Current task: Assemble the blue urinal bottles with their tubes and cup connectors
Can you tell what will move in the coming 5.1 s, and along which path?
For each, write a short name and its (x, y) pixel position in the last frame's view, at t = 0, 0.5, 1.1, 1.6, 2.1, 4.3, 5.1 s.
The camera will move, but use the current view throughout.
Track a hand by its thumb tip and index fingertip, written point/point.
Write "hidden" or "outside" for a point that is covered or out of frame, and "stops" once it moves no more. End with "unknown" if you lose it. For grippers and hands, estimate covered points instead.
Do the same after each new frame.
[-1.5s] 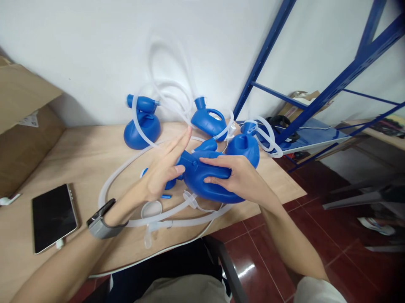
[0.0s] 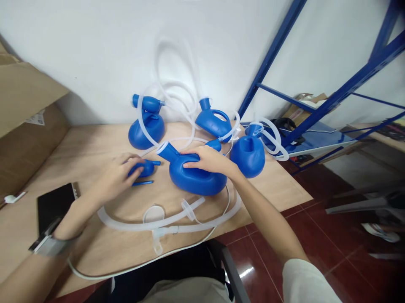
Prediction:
blue cup connector with handle: (142, 169) (136, 173) (136, 173) (136, 173) (138, 170) (160, 132) (157, 130)
translucent round lid with strap: (154, 217) (154, 217) (134, 157) (159, 152) hidden (135, 129) (139, 126)
left hand: (144, 168)/(147, 166) (156, 204)/(154, 207) (138, 147)/(136, 147) (165, 151)/(168, 150) (138, 173)/(130, 165) (134, 104)/(146, 103) (141, 113)/(137, 114)
right hand: (184, 164)/(178, 153) (182, 162)/(178, 150) (187, 171)/(178, 159) (186, 174)/(177, 162) (186, 169)/(180, 158) (168, 146)/(150, 134) (167, 134)/(159, 129)

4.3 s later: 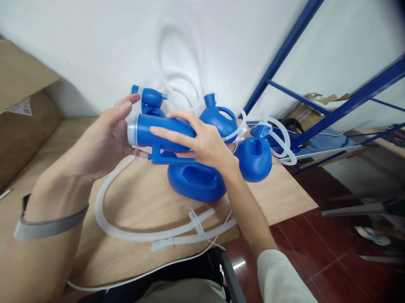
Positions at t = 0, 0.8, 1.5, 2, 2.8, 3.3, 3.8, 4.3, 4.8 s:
blue cup connector with handle: (163, 135) (159, 132) (163, 124) (158, 121) (158, 121) (124, 138) (144, 178) (149, 180) (151, 184)
translucent round lid with strap: (132, 130) (138, 129) (141, 119) (134, 116) (127, 122) (84, 127) (102, 149) (115, 164) (123, 174)
left hand: (132, 98)/(146, 97) (140, 109)/(135, 110) (162, 131)/(159, 137) (159, 130)/(156, 134) (159, 131)/(162, 126) (123, 136)/(107, 117) (146, 156)/(140, 167) (141, 180)/(136, 178) (184, 226)/(197, 206)
right hand: (171, 148)/(151, 134) (170, 135)/(161, 128) (170, 141)/(165, 128) (173, 131)/(162, 128) (172, 138)/(161, 116) (194, 151)/(186, 128) (216, 159)/(208, 150) (224, 203)/(219, 179) (206, 182)/(211, 161)

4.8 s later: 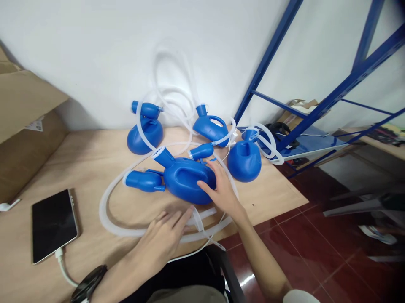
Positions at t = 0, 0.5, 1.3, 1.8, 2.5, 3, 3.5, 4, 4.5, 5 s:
blue cup connector with handle: (145, 180) (145, 180) (145, 180) (145, 180) (145, 180) (145, 180) (145, 180) (149, 184) (141, 187) (85, 166)
translucent tube with bottle cap: (127, 232) (116, 203) (104, 169) (100, 169) (105, 169) (107, 172) (107, 172) (105, 164) (240, 215) (182, 168)
right hand: (200, 182)/(204, 163) (205, 174)/(197, 164) (205, 175)/(196, 166) (206, 174)/(198, 165) (179, 165)/(185, 163) (174, 166)/(184, 169) (174, 165)/(184, 166) (179, 159)/(183, 156) (175, 266)/(168, 266) (196, 171)/(183, 159)

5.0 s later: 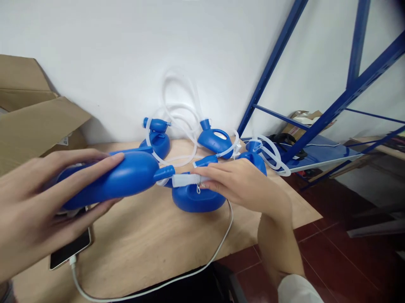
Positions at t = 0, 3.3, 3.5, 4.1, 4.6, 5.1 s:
blue cup connector with handle: (117, 177) hidden hidden (144, 156) (151, 147) (161, 157)
translucent round lid with strap: hidden hidden hidden hidden (121, 149) (132, 166)
translucent tube with bottle cap: (189, 179) (242, 150) (243, 153) (236, 154) (239, 154) (244, 156)
right hand: (201, 182)/(189, 171) (181, 146)/(190, 169) (179, 146)/(186, 163) (170, 147)/(179, 159) (185, 134)/(187, 152) (192, 132)/(192, 154)

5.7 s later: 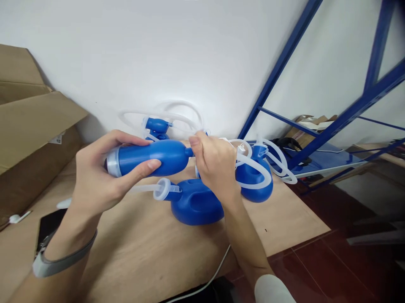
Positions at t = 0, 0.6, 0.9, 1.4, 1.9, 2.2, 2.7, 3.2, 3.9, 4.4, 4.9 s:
blue cup connector with handle: (152, 159) (133, 150) (135, 153) (136, 153) (131, 155) (129, 153) (130, 153) (130, 151) (129, 152) (122, 156) (154, 162)
translucent round lid with strap: (113, 162) (84, 152) (87, 153) (88, 154) (82, 155) (82, 153) (82, 153) (86, 153) (89, 153) (77, 154) (130, 163)
translucent tube with bottle cap: (253, 164) (246, 141) (245, 146) (245, 144) (243, 146) (243, 146) (243, 146) (238, 150) (239, 154) (243, 171) (247, 178)
left hand: (157, 159)/(145, 149) (127, 141)/(120, 138) (129, 144)/(122, 140) (132, 146)/(124, 141) (133, 149)/(122, 142) (131, 147)/(121, 141) (131, 148)/(122, 140) (132, 153)/(121, 142) (133, 155)/(123, 143) (124, 161)/(116, 146) (147, 170)/(133, 178)
right hand: (192, 138)/(191, 147) (182, 141)/(173, 149) (181, 145)/(178, 155) (180, 146)/(177, 161) (177, 151)/(170, 159) (178, 147)/(169, 160) (173, 151)/(175, 164) (168, 154)/(174, 168) (164, 153)/(169, 167) (168, 160)/(168, 148) (183, 147)/(178, 148)

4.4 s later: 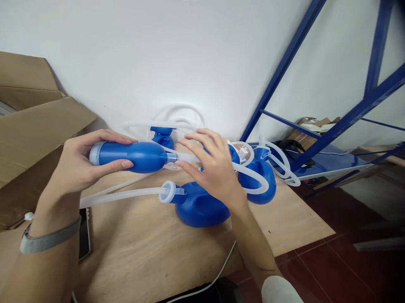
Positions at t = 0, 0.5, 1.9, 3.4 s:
blue cup connector with handle: (133, 157) (161, 163) (142, 133) (130, 127)
translucent round lid with strap: (95, 154) (140, 163) (117, 123) (94, 118)
translucent tube with bottle cap: (247, 171) (250, 178) (232, 188) (226, 190)
left hand: (135, 161)/(128, 147) (156, 169)/(144, 177) (174, 154)/(171, 172) (169, 153)/(162, 173)
right hand: (176, 161)/(176, 149) (188, 149)/(184, 149) (174, 155)/(163, 148) (172, 153)/(169, 149)

